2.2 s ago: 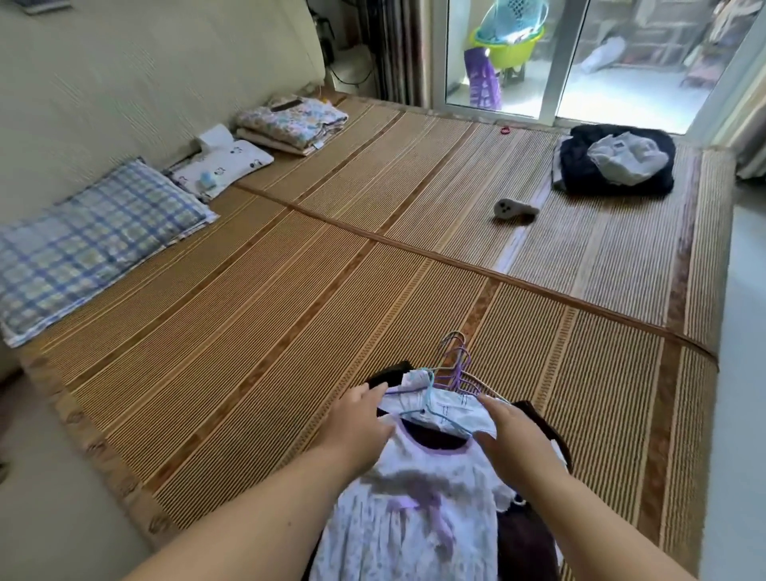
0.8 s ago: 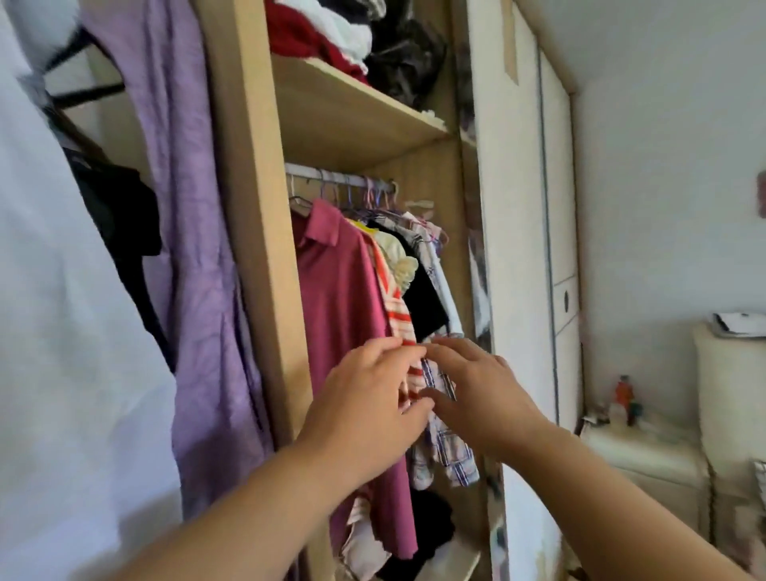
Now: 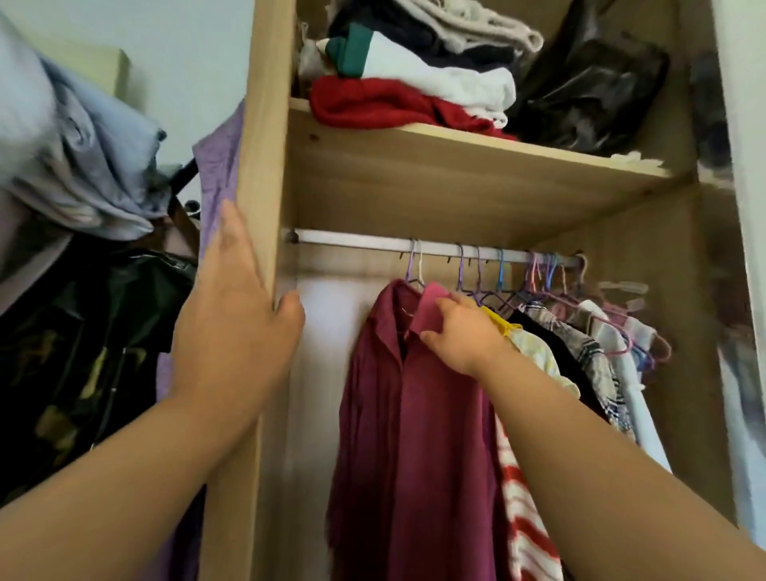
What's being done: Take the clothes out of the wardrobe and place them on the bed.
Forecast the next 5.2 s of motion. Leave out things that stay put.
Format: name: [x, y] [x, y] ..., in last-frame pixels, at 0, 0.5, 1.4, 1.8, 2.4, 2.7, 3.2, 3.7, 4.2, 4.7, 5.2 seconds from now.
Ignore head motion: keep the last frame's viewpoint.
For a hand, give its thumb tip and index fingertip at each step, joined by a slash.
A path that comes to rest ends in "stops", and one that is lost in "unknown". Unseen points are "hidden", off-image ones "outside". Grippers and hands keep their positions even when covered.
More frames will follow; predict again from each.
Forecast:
magenta collared shirt on hanger: [419, 449] [407, 425] [508, 500] outside hidden hidden hidden hidden hidden hidden hidden
left hand: [290, 291]/[221, 201] [285, 287]/[227, 193] [365, 367]/[352, 273] [508, 556]/[516, 491] unknown
right hand: [422, 332]/[440, 302] [428, 300]/[426, 301] [588, 341]/[581, 315] outside unknown

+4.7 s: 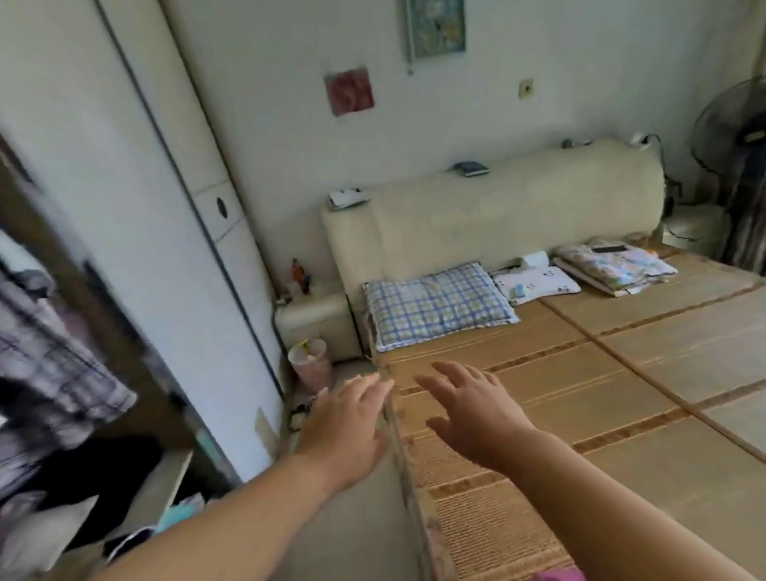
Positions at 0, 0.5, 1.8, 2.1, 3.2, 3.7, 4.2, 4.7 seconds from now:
red and white striped shirt on hanger: outside outside outside outside outside [91, 403] outside outside
left hand: [394, 422]/[391, 370] outside unknown
right hand: [421, 415]/[410, 366] outside outside outside outside [80, 267]/[70, 276] [319, 473]/[317, 498] outside

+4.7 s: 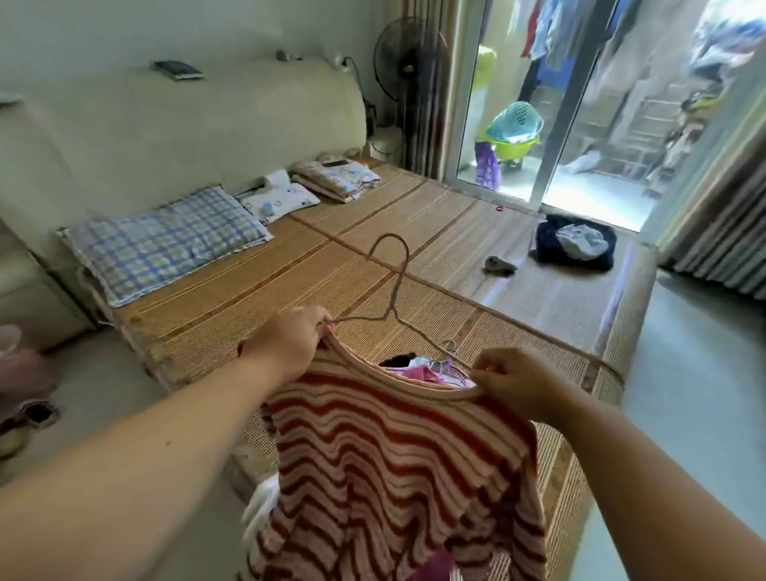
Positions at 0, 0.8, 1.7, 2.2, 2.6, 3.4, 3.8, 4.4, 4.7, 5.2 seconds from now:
red and white striped shirt on hanger: [401, 473] [428, 445] hidden hidden hidden hidden hidden hidden hidden hidden
left hand: [325, 318]/[331, 326] [401, 369]/[402, 365] [26, 352]/[3, 290] unknown
right hand: [468, 376]/[474, 383] [486, 390]/[482, 393] [54, 347]/[15, 295] unknown

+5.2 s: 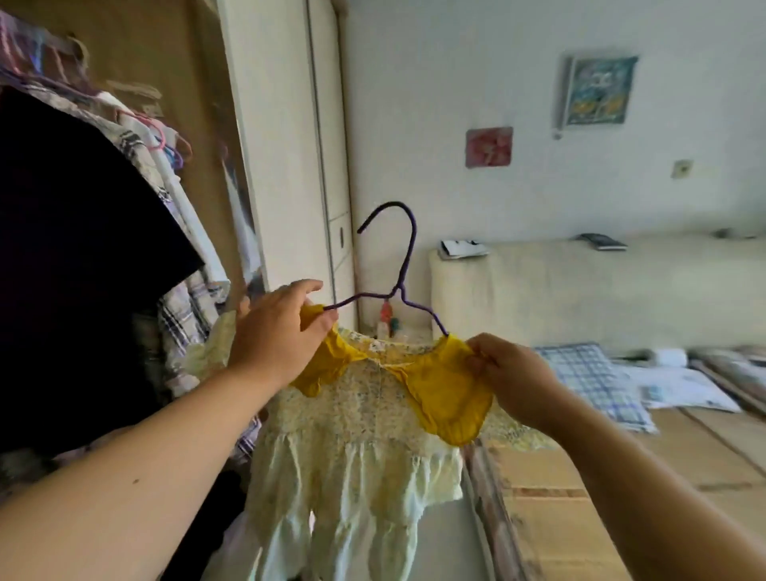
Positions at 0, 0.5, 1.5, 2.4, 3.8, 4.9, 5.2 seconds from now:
floral dress with yellow collar on hanger: [365, 437] outside outside hidden hidden hidden hidden
black T-shirt on hanger: [78, 276] hidden hidden hidden [52, 242] [136, 204] [306, 277]
left hand: [333, 306]/[323, 282] outside outside outside/[649, 537] outside outside [199, 130]/[200, 122]
right hand: [466, 358]/[463, 365] outside unknown

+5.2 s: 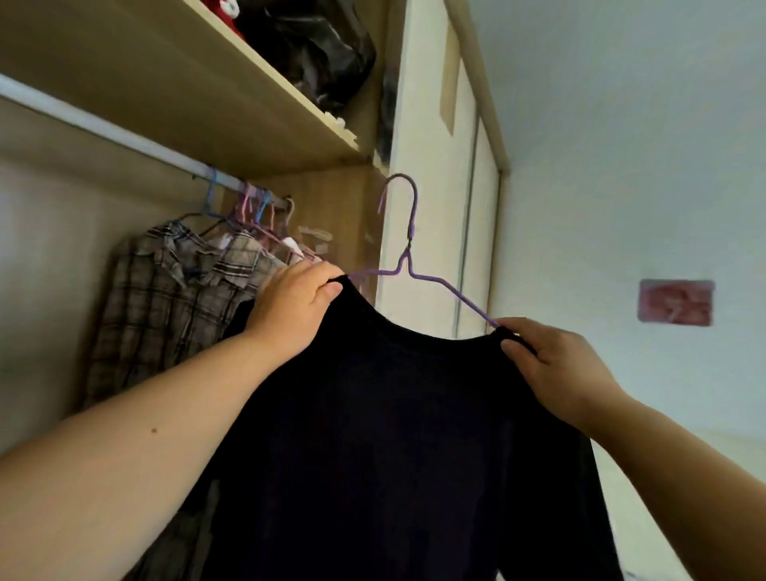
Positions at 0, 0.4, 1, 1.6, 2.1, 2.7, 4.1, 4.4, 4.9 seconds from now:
black T-shirt on hanger: [401, 461] outside hidden hidden hidden hidden hidden hidden hidden
plaid shirt on hanger: [168, 323] [168, 323] [168, 323] [168, 323] [168, 323] [168, 323] [168, 323] [226, 355] [222, 342]
left hand: [334, 283]/[339, 275] [553, 490]/[572, 484] unknown
right hand: [503, 337]/[484, 323] outside unknown

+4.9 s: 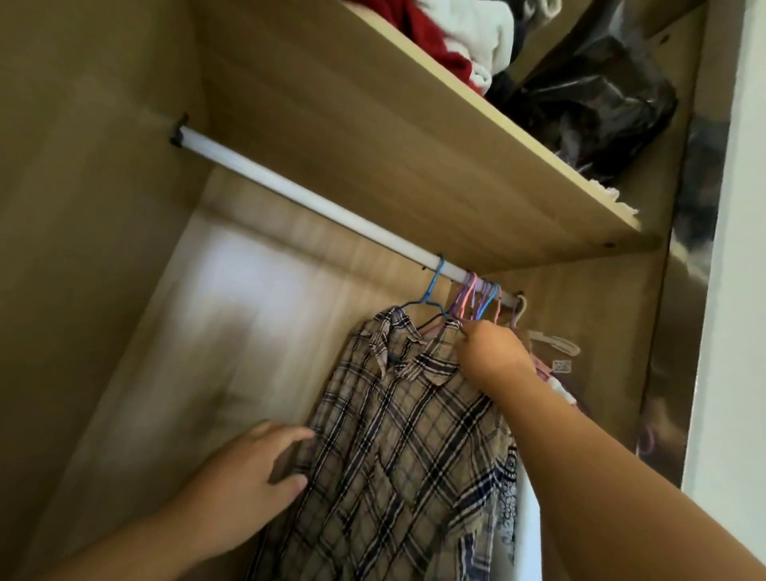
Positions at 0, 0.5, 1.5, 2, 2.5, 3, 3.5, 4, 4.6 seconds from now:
plaid shirt on hanger: [401, 461] [438, 448] hidden hidden hidden hidden hidden hidden hidden
left hand: [313, 472]/[324, 427] [381, 365]/[384, 326] unknown
right hand: [471, 343]/[464, 343] [542, 321]/[534, 313] unknown

